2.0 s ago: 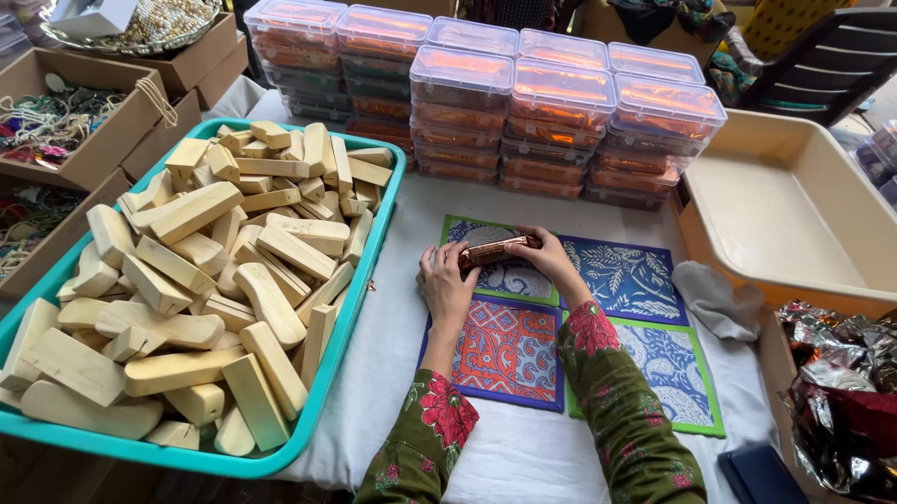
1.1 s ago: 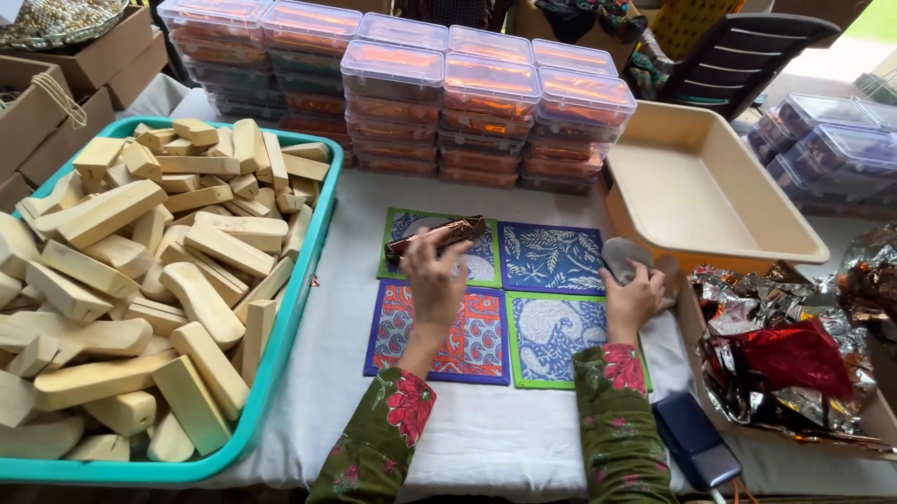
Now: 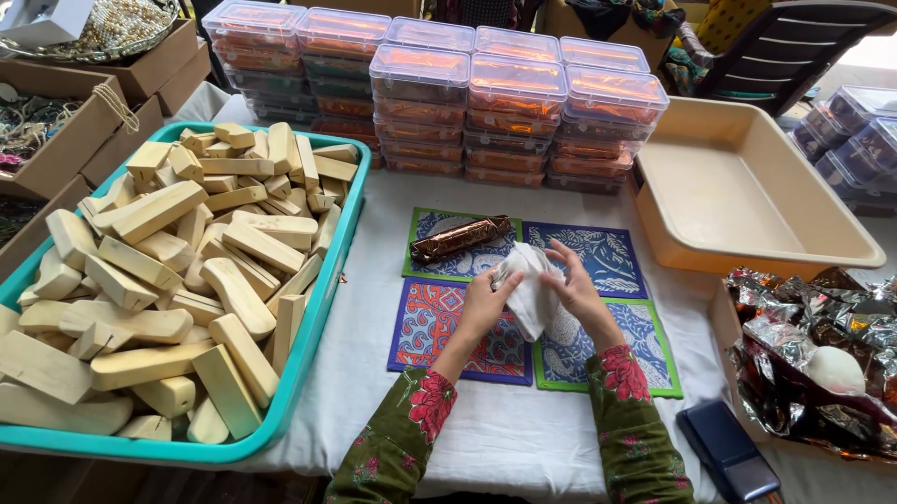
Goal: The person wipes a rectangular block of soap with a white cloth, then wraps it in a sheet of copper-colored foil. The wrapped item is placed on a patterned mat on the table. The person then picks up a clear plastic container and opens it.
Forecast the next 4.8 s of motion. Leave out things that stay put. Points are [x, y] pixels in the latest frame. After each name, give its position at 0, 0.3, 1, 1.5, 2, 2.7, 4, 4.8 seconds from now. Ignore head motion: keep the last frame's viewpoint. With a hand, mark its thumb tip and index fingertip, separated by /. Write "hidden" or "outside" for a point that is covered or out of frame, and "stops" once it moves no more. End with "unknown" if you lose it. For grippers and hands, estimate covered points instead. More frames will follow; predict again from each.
white cloth: [528, 287] [535, 289] [527, 304] [540, 263] [535, 295] [536, 282] stops
left hand: [523, 275]/[518, 270] [510, 293]/[487, 255] [503, 273]/[483, 256] [500, 253]/[489, 229] [490, 258]/[486, 246] [390, 152]/[389, 147] [309, 178]/[296, 155] [316, 158]/[298, 143]
right hand: [552, 266]/[551, 243] [560, 277]/[567, 259] [539, 282]/[537, 277] [541, 266]/[530, 256] [543, 261]/[579, 227] [502, 286]/[530, 260] stops

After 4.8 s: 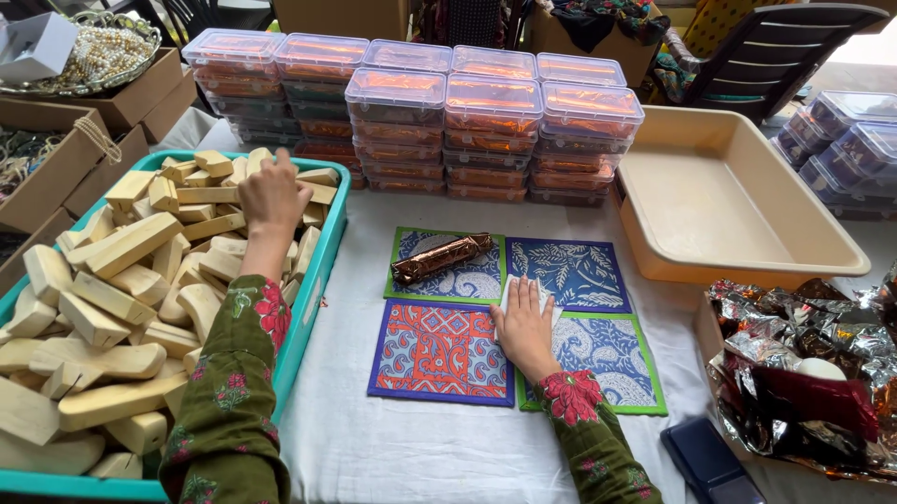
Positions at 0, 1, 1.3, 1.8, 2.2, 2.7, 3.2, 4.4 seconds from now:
white cloth: [524, 298] [572, 278] [525, 299] [495, 290] [529, 312] [515, 332] [531, 298] [538, 283]
pale rectangular block: hidden [525, 347] [525, 347] [525, 347] [525, 347] [525, 347] [525, 347] [549, 307]
left hand: [300, 184]/[280, 171] [523, 306]/[509, 281] [543, 339]/[530, 308] [486, 295]/[483, 289] [492, 288]/[494, 288] [483, 289]/[456, 257] [492, 291]/[468, 268] [545, 347]/[546, 322]
right hand: [491, 308]/[517, 281] [616, 263]/[581, 251] [571, 266]/[518, 261] [507, 300]/[519, 260] [567, 277]/[562, 265] [516, 369]/[494, 320] [533, 303]/[524, 295] [570, 271]/[553, 270]

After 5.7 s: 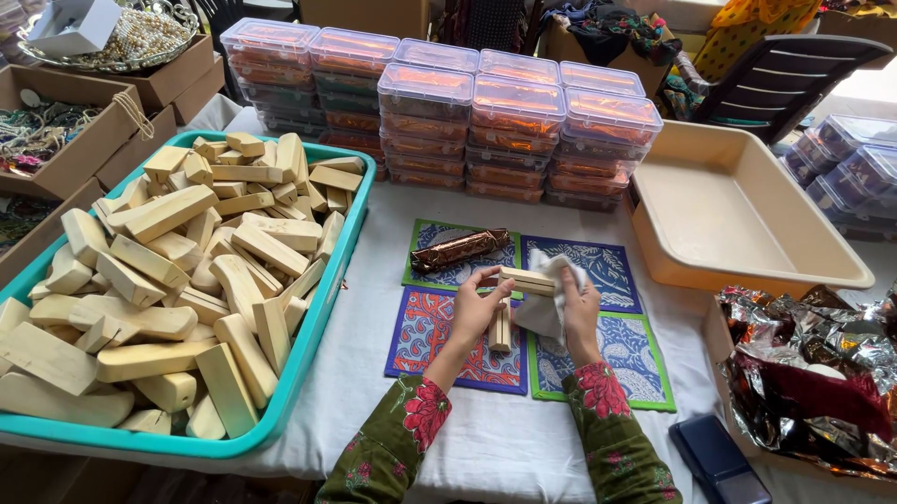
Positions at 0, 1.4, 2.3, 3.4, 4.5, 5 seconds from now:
white cloth: [551, 297] [511, 309] [564, 291] [576, 290] [581, 287] [538, 297]
pale rectangular block: [528, 281] hidden [554, 321] [574, 323] [568, 320] [530, 269]
left hand: [510, 281]/[502, 267] [495, 279]/[498, 270] [561, 359]/[558, 293] [564, 345]/[568, 330] [564, 339]/[562, 297] [541, 316]/[498, 249]
right hand: [565, 271]/[555, 270] [506, 304]/[522, 282] [591, 272]/[564, 262] [604, 269]/[581, 269] [608, 273]/[581, 272] [557, 271]/[534, 273]

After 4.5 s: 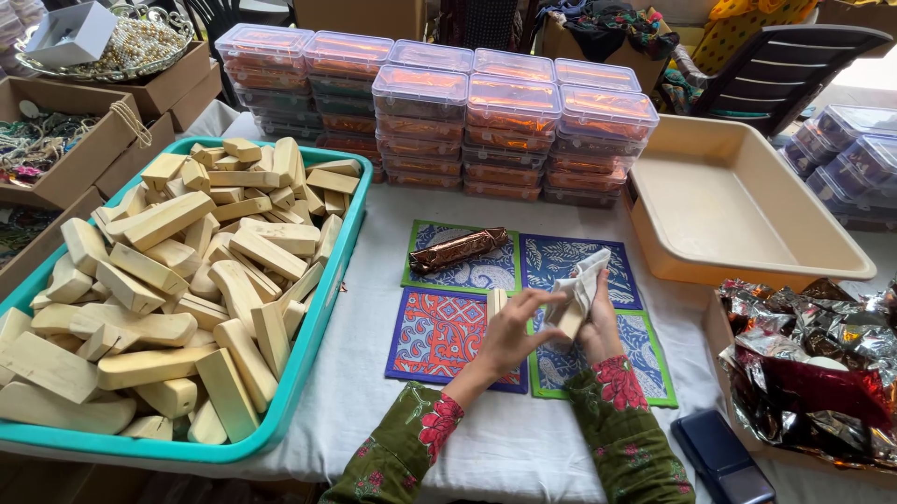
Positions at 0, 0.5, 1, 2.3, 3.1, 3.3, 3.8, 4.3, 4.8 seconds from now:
white cloth: [582, 284] [538, 295] [568, 294] [554, 294] [507, 293] [533, 297] [576, 282] [524, 291] [573, 288]
pale rectangular block: [569, 318] [529, 267] [553, 305] [547, 260] [521, 295] [514, 305] stops
pale rectangular block: [498, 309] [498, 309] [498, 309] [500, 309] [485, 269] [508, 274] [568, 320] [560, 309] [551, 298]
left hand: [565, 337]/[562, 295] [542, 314]/[497, 247] [545, 303]/[551, 292] [524, 327]/[512, 283] [500, 280]/[483, 255] [503, 271]/[509, 263] [565, 348]/[563, 322] [538, 314]/[526, 268] [540, 301]/[541, 287]
right hand: [608, 270]/[581, 270] [557, 268]/[534, 271] [587, 261]/[568, 277] [569, 268]/[557, 270] [503, 296]/[503, 272] [532, 283]/[525, 283] [608, 268]/[584, 269] [536, 280]/[517, 271] [592, 266]/[584, 265]

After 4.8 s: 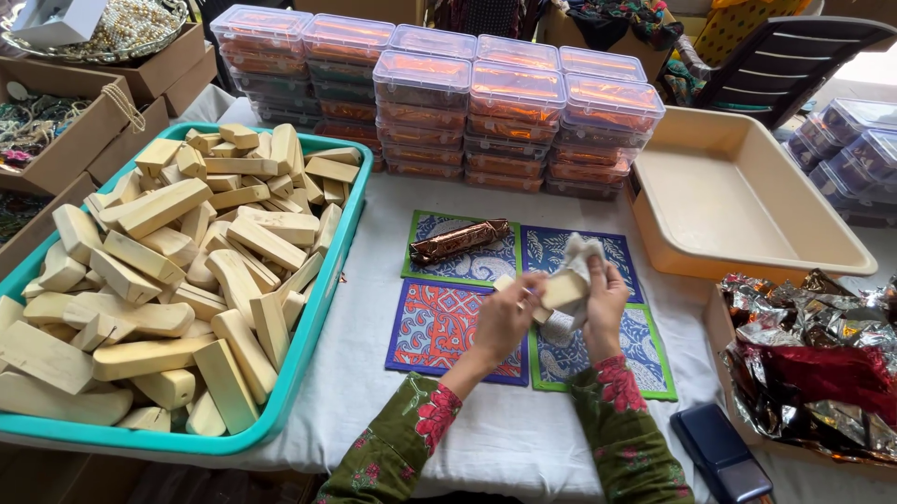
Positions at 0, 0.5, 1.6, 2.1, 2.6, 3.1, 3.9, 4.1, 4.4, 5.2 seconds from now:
white cloth: [576, 280] [555, 266] [551, 269] [542, 287] [559, 268] [541, 288] [530, 284] [557, 282] [564, 269] [560, 290]
pale rectangular block: [562, 291] [560, 296] [556, 300] [517, 262] [565, 302] [523, 255] [515, 298] [546, 301] [565, 310] [545, 286]
left hand: [544, 293]/[544, 279] [558, 320]/[552, 274] [555, 321]/[549, 278] [534, 290]/[501, 240] [562, 328]/[544, 268] [533, 309]/[500, 250] [527, 308]/[513, 283] [548, 316]/[542, 292] [561, 335]/[553, 283] [525, 286]/[527, 267]
right hand: [596, 258]/[587, 257] [577, 263]/[559, 252] [569, 268]/[556, 257] [552, 269]/[541, 266] [580, 266]/[567, 259] [552, 271]/[546, 262] [540, 276]/[530, 260] [570, 266]/[563, 257] [596, 265]/[571, 262] [578, 265]/[567, 261]

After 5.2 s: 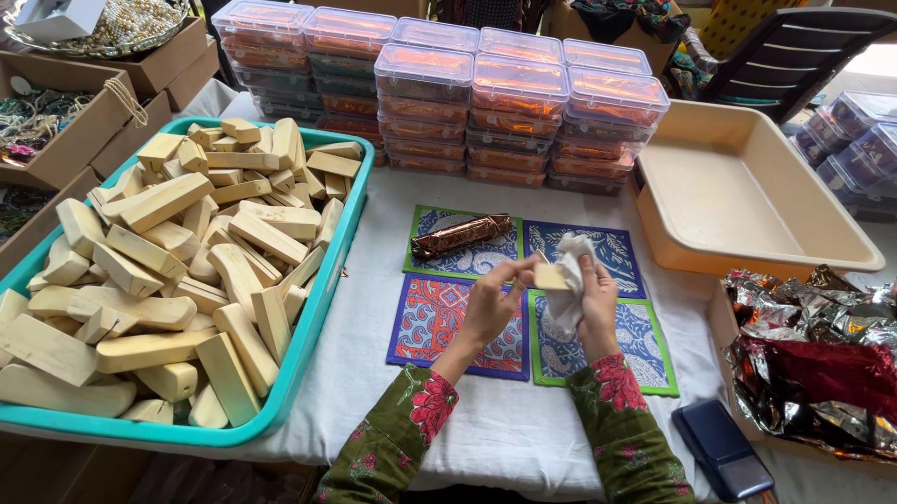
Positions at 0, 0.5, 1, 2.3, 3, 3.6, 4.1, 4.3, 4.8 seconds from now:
white cloth: [568, 281] [535, 285] [599, 258] [623, 292] [623, 292] [623, 292] [623, 292] [623, 292] [644, 278]
pale rectangular block: [548, 274] [548, 274] [548, 274] [533, 278] [541, 276] [536, 290] [528, 290] stops
pale rectangular block: [552, 277] [533, 252] [510, 255] [522, 282] [529, 279] [529, 297] stops
left hand: [532, 277]/[535, 258] [545, 303]/[519, 239] [537, 288]/[483, 230] [544, 316]/[513, 249] [545, 319]/[511, 241] [513, 307]/[519, 279] [502, 308]/[510, 278] stops
right hand: [585, 256]/[575, 253] [555, 263]/[538, 254] [615, 254]/[615, 241] [540, 281]/[543, 255] [538, 280]/[543, 251] [536, 314]/[535, 284] [539, 318]/[536, 287] [542, 312]/[540, 280] [588, 273]/[599, 260]

